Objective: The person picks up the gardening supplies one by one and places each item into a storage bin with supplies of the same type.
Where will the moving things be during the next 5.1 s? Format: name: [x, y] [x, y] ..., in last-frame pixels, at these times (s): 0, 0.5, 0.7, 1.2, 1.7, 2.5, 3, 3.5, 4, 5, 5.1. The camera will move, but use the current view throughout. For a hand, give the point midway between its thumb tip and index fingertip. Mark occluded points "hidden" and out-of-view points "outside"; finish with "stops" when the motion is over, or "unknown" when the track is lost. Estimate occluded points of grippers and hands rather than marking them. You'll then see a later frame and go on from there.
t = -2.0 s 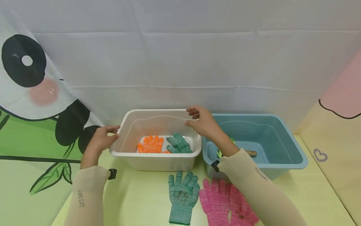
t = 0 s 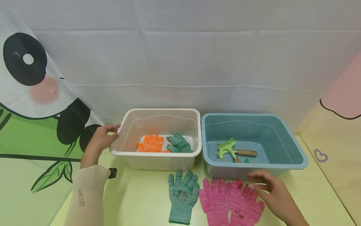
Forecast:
stained pink knit glove: [245, 205] [245, 205] [245, 205] [245, 205] [243, 207] [247, 206] [248, 206] [245, 204] [243, 201] [223, 193] [222, 191]
right hand: [242, 179] [248, 186] [248, 190] [245, 196] [245, 199] [251, 202] [250, 198] [245, 198] [240, 197] [221, 185] [220, 183]

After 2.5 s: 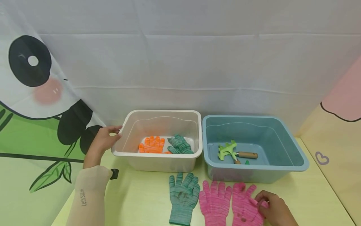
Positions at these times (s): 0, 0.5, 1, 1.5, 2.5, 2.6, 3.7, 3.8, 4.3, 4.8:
stained pink knit glove: [246, 207] [248, 205] [246, 204] [243, 203] [225, 194] [223, 192] [209, 169] [208, 167] [203, 158] [198, 148]
right hand: [251, 204] [250, 200] [246, 199] [240, 199] [221, 186] [220, 184] [208, 163] [207, 160] [201, 150] [196, 142]

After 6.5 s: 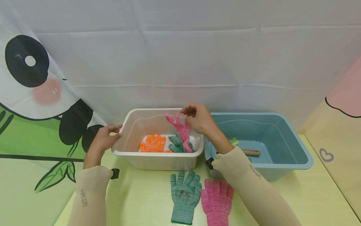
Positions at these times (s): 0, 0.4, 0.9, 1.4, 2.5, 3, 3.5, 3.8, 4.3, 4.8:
stained pink knit glove: [182, 131] [187, 142] stops
right hand: [178, 116] [184, 120] [197, 142] [212, 167] [219, 191] [218, 190] [222, 195] [222, 193] [219, 193] [216, 187]

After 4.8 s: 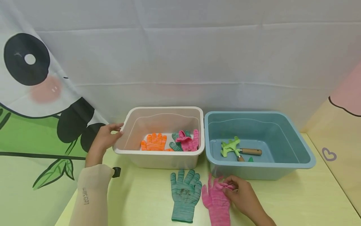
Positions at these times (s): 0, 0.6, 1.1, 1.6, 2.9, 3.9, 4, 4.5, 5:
pink knit glove: [217, 200] [218, 191] [217, 188] [214, 184] [208, 165] [198, 153] [198, 153] [195, 151] [194, 150]
right hand: [217, 186] [214, 183] [213, 181] [211, 175] [207, 154] [199, 143] [199, 143] [196, 141] [194, 137]

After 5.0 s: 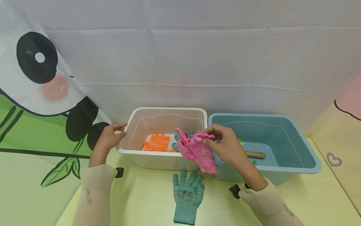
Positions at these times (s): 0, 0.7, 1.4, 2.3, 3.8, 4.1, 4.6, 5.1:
pink knit glove: [198, 151] [198, 147] [196, 146] [192, 138] [183, 144] stops
right hand: [198, 138] [197, 131] [194, 129] [193, 121] [196, 176] [198, 188] [200, 186] [197, 187]

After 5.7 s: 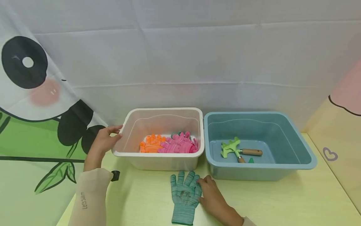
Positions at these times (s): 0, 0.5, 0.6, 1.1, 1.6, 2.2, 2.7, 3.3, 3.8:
stained green knit glove: [186, 197] [184, 199] [184, 200] [185, 200] [190, 197] [192, 194] [191, 191] [190, 188] [188, 185]
right hand: [193, 190] [190, 192] [191, 192] [190, 192] [188, 188] [187, 185] [186, 182] [185, 174] [185, 167]

